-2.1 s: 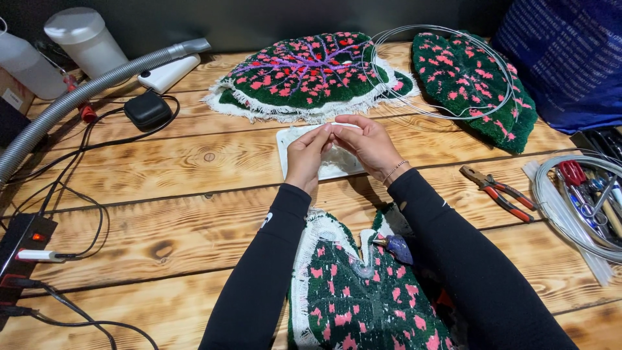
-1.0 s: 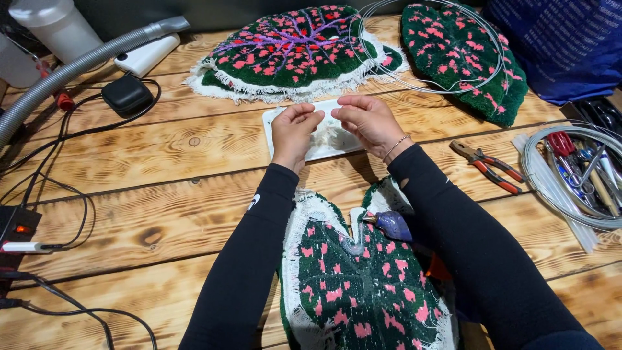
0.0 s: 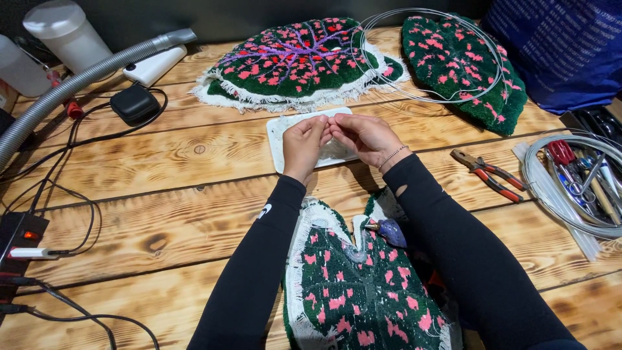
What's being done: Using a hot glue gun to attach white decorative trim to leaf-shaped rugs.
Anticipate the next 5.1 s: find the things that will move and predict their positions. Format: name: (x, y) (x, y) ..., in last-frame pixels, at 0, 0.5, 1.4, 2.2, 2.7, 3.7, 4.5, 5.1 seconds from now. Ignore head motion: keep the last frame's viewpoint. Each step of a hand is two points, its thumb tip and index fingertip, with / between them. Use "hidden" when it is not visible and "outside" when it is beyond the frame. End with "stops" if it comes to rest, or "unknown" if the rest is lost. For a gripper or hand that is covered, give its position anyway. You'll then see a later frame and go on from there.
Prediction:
left hand: (323, 119)/(329, 118) (320, 117)/(328, 117) (327, 129)/(323, 127) (326, 133)/(325, 129) (328, 126)/(324, 123) (316, 116)/(323, 123) (309, 116)/(315, 123) (294, 101)/(313, 106)
right hand: (342, 116)/(335, 117) (340, 117)/(333, 120) (339, 119)/(332, 121) (338, 119)/(333, 121) (339, 121)/(333, 122) (339, 118)/(333, 118) (317, 125)/(305, 127) (320, 107)/(306, 104)

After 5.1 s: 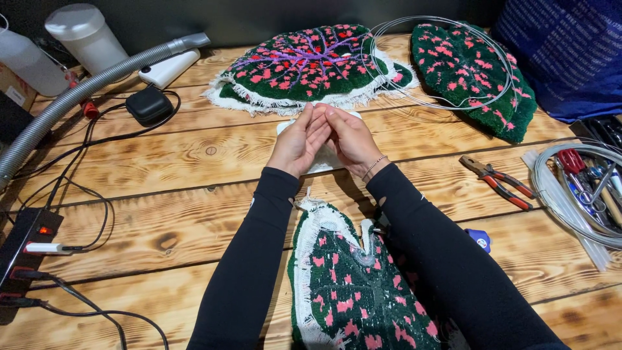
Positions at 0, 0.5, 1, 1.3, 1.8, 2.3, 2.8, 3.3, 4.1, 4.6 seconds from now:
left hand: (307, 104)/(325, 109) (323, 116)/(332, 114) (311, 118)/(316, 115) (315, 123)/(322, 117) (315, 117)/(324, 114) (324, 118)/(323, 117) (327, 120)/(324, 119) stops
right hand: (333, 110)/(319, 107) (344, 104)/(329, 116) (327, 130)/(323, 127) (336, 120)/(338, 114) (332, 119)/(324, 114) (333, 115)/(326, 116) (339, 114)/(330, 117) (338, 112)/(330, 115) (340, 116)/(329, 119) (341, 115)/(337, 120)

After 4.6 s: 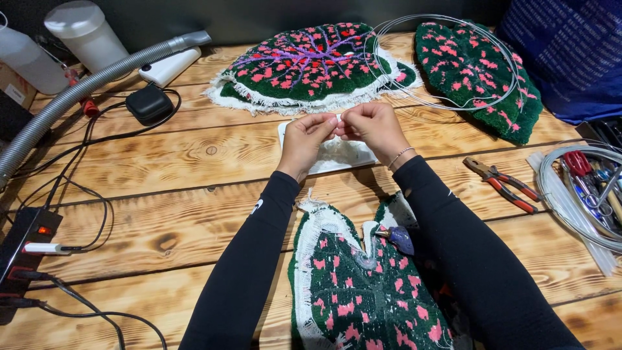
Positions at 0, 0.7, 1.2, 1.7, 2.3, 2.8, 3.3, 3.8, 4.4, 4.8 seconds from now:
left hand: (332, 120)/(336, 117) (328, 127)/(324, 124) (329, 125)/(328, 121) (317, 115)/(323, 111) (353, 121)/(353, 108) (353, 123)/(358, 112) (313, 145)/(308, 150) (311, 215)/(303, 207) (323, 209)/(315, 191) (313, 180)/(310, 179)
right hand: (345, 114)/(341, 119) (343, 136)/(342, 130) (347, 131)/(338, 126) (348, 114)/(345, 128) (352, 90)/(340, 86) (354, 82)/(351, 88) (332, 137)/(339, 136) (322, 215)/(318, 204) (339, 206)/(341, 202) (406, 185)/(404, 181)

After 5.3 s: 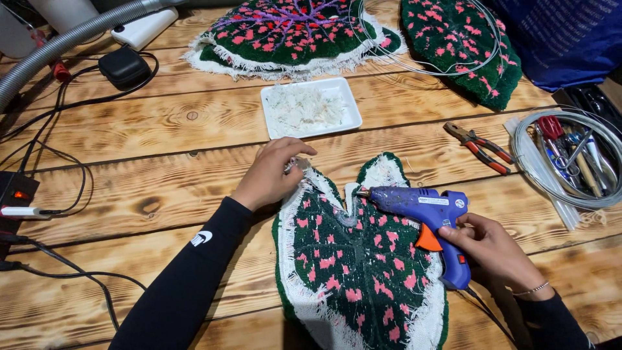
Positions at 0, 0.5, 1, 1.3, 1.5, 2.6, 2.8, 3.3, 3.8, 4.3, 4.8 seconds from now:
blue hot glue gun: (431, 212) (441, 201) (408, 173) (405, 173) (401, 174) (390, 176) (381, 174) (376, 172) (373, 169) (367, 164) (391, 155)
left hand: (298, 168)/(311, 154) (284, 172)/(289, 151) (329, 176)/(329, 172) (329, 171)/(329, 167) (323, 160)/(323, 157) (331, 174)/(334, 172) (332, 172)/(335, 170) (316, 157)/(320, 157) (311, 164)/(310, 167) (309, 159)/(308, 165) (337, 198)/(317, 186)
right hand: (446, 231)/(448, 233) (469, 212)/(455, 219) (439, 183)/(427, 192) (435, 189)/(421, 197) (432, 188)/(417, 194) (410, 194)/(390, 195) (401, 191)/(383, 196) (400, 189)/(382, 201) (398, 185)/(382, 197) (400, 181)/(383, 192) (423, 168)/(401, 184)

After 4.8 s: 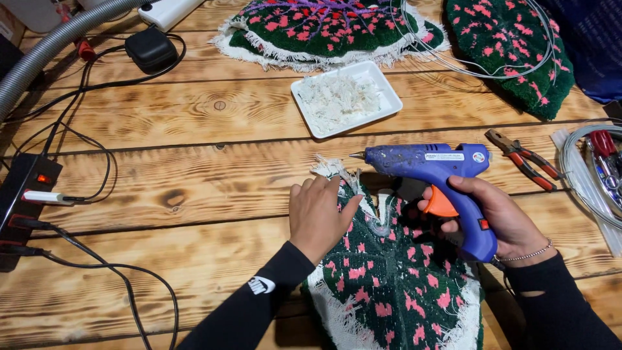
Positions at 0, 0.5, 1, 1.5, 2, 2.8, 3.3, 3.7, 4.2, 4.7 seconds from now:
blue hot glue gun: (445, 170) (437, 164) (437, 163) (442, 161) (430, 163) (419, 162) (410, 157) stops
left hand: (360, 202)/(339, 187) (357, 196)/(347, 178) (371, 210)/(350, 178) (376, 216)/(348, 175) (373, 220)/(344, 181) (379, 222)/(342, 179) stops
right hand: (454, 178)/(428, 193) (446, 171)/(424, 182) (444, 168)/(424, 184) (450, 167)/(429, 181) (438, 171)/(416, 184) (424, 166)/(411, 185) (415, 162)/(409, 181) (413, 161)/(410, 183) (410, 161)/(408, 180) (414, 157)/(409, 171)

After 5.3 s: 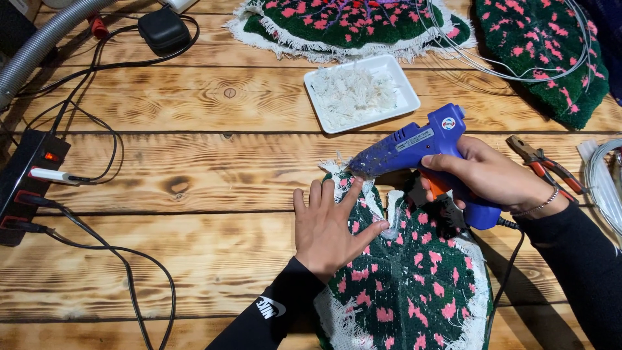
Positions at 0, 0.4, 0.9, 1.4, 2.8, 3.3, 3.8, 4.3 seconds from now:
blue hot glue gun: (423, 154) (429, 152) (433, 154) (428, 155) (453, 148) (486, 172) (490, 213) (492, 221)
right hand: (422, 159)/(424, 178) (428, 157)/(430, 175) (429, 160)/(435, 180) (427, 164)/(438, 181) (463, 156)/(454, 162) (511, 178)/(478, 182) (507, 215)/(482, 227) (501, 205)/(524, 211)

